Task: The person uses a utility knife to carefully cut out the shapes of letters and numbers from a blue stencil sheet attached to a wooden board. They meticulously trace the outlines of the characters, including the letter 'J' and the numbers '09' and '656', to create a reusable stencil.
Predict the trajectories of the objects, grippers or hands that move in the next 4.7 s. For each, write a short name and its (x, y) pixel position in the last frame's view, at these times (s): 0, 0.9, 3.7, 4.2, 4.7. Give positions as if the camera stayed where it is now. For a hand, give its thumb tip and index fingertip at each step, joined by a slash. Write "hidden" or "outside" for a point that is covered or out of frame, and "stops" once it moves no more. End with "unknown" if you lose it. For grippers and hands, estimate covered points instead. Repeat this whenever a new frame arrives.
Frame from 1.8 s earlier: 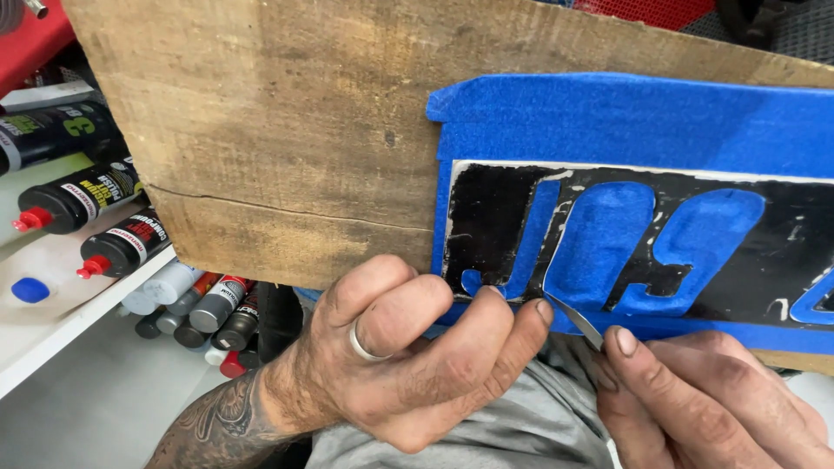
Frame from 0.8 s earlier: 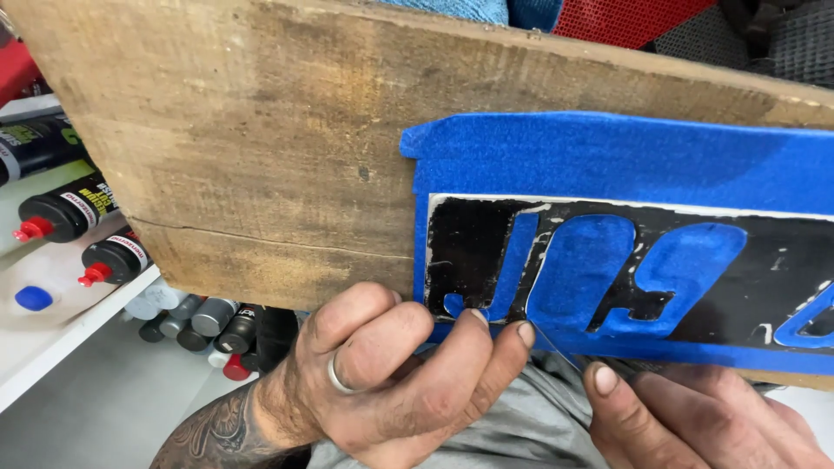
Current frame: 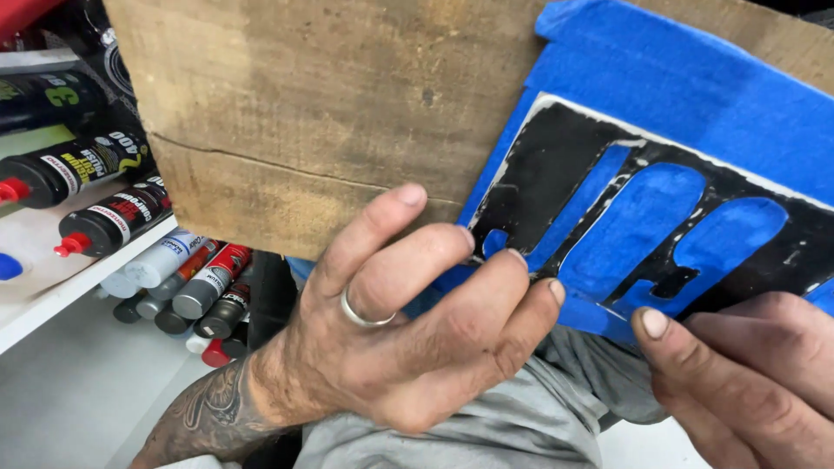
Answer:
wooden board with blue-taped license plate: (547, 117) (533, 130) (539, 120) stops
steel utility knife blade: (605, 310) (610, 292) (664, 305) (651, 300) (633, 333)
left hand: (532, 306)/(550, 285) (493, 308)/(523, 287) (554, 312)/(570, 288) (582, 314)/(599, 287) (583, 326)/(607, 309)
right hand: (643, 347)/(650, 309) (681, 354)/(668, 289) (694, 317)/(832, 354) (724, 326)/(699, 279) (648, 375)/(665, 328)

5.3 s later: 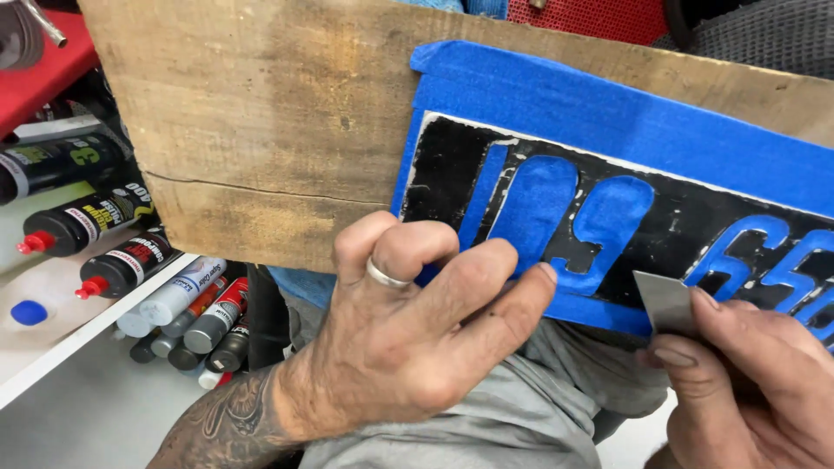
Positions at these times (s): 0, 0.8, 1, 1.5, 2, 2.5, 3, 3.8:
wooden board with blue-taped license plate: (463, 137) (463, 143) (466, 144) (466, 144) (469, 145) (473, 145) (476, 146) (480, 154)
steel utility knife blade: (667, 304) (651, 281) (652, 282) (648, 282) (649, 282) (638, 290) (631, 287) (633, 298)
left hand: (524, 285)/(540, 274) (448, 244)/(457, 255) (474, 261)/(458, 261) (497, 268)/(484, 280) (524, 291)/(493, 288) (489, 280)/(479, 312) (531, 294)/(514, 285) (485, 276)/(494, 290)
right hand: (660, 329)/(712, 302) (651, 312)/(691, 280) (652, 313)/(693, 278) (649, 313)/(688, 282) (648, 317)/(690, 283) (644, 318)/(678, 286) (643, 321)/(673, 280) (643, 318)/(676, 296)

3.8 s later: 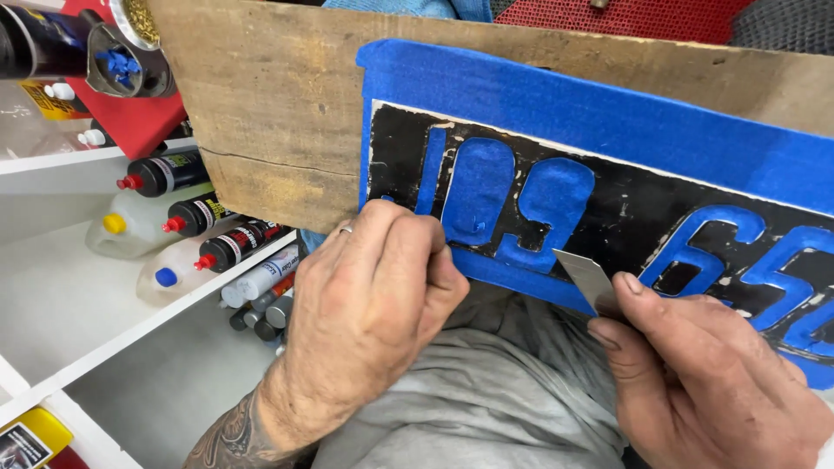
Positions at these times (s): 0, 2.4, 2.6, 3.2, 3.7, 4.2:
steel utility knife blade: (589, 283) hidden (631, 275) (709, 296) hidden hidden
left hand: (422, 240)/(424, 251) (117, 59)/(109, 55) (110, 45)/(109, 40) unknown

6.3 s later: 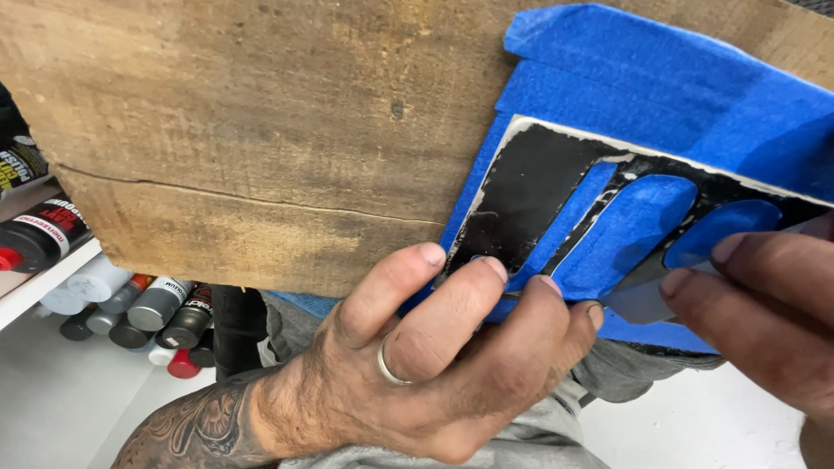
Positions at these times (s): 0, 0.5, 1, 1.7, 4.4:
wooden board with blue-taped license plate: (524, 143) (522, 142) (514, 139) (479, 145) (465, 190)
steel utility knife blade: (644, 301) hidden hidden (650, 298) (706, 355)
left hand: (595, 335)/(587, 298) (600, 332)/(593, 300) (599, 335)/(600, 300) (608, 323)/(618, 299) (722, 252)/(739, 198)

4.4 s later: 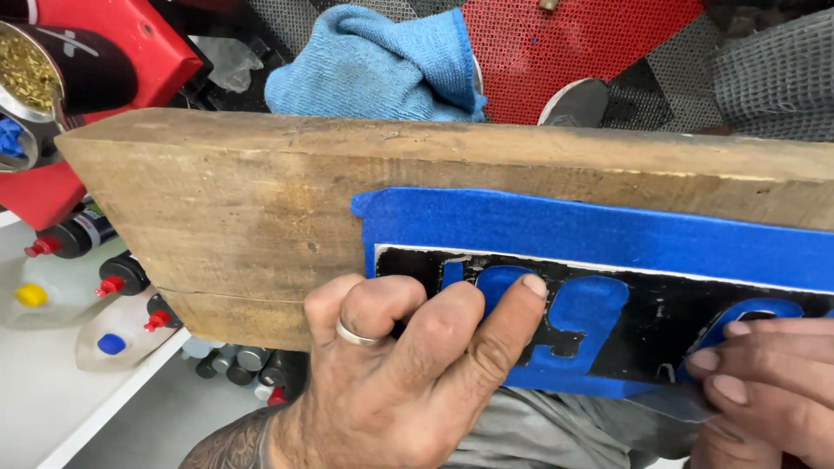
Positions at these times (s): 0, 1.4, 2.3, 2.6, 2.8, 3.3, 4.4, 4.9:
wooden board with blue-taped license plate: (437, 254) (387, 252) (409, 252) (407, 252) (409, 250) (400, 246) stops
steel utility knife blade: (672, 401) (620, 325) (578, 364) (577, 361) (574, 353) (585, 343) (605, 314) (753, 405)
left hand: (497, 327)/(530, 282) (492, 313)/(488, 295) (525, 316)/(502, 310) (528, 314)/(507, 303) (531, 310)/(471, 330) (503, 315)/(499, 298) (485, 333)/(502, 301) (478, 313)/(472, 299)
right hand: (719, 439)/(725, 390) (658, 346)/(662, 342) (608, 396)/(609, 378) (609, 400)/(608, 380) (613, 374)/(625, 402) (635, 372)/(615, 344) (645, 288)/(716, 349) (738, 391)/(776, 399)

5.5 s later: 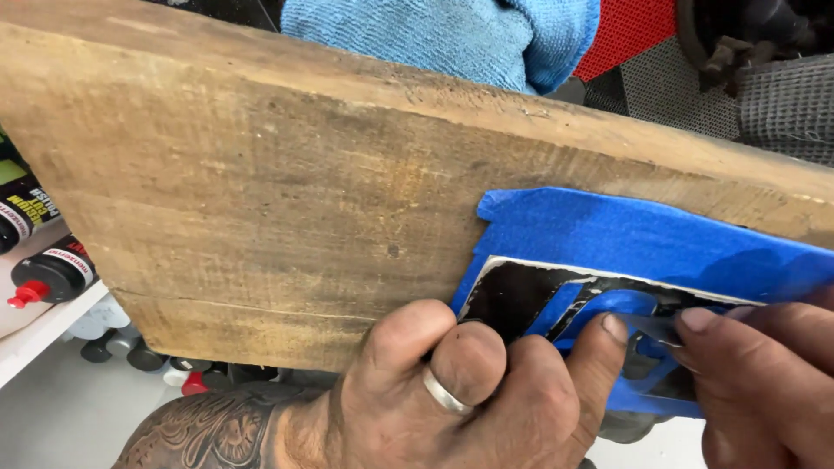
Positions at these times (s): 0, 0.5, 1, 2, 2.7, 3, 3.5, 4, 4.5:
steel utility knife blade: (654, 328) (638, 319) (632, 317) (637, 322) (648, 319) (645, 319) (640, 328) (636, 335) (632, 339)
left hand: (610, 328)/(611, 309) (591, 341)/(602, 311) (598, 347)/(603, 309) (582, 347)/(606, 313) (587, 335)/(606, 317) (575, 346)/(602, 317) (584, 343)/(606, 313) (589, 353)/(605, 315) (586, 353)/(607, 315)
right hand: (695, 327)/(695, 322) (692, 322)/(675, 314) (718, 332)/(671, 303) (720, 329)/(664, 307) (701, 332)/(683, 311) (673, 337)/(681, 319) (647, 342)/(679, 331) (635, 348)/(667, 335) (633, 358)/(663, 334)

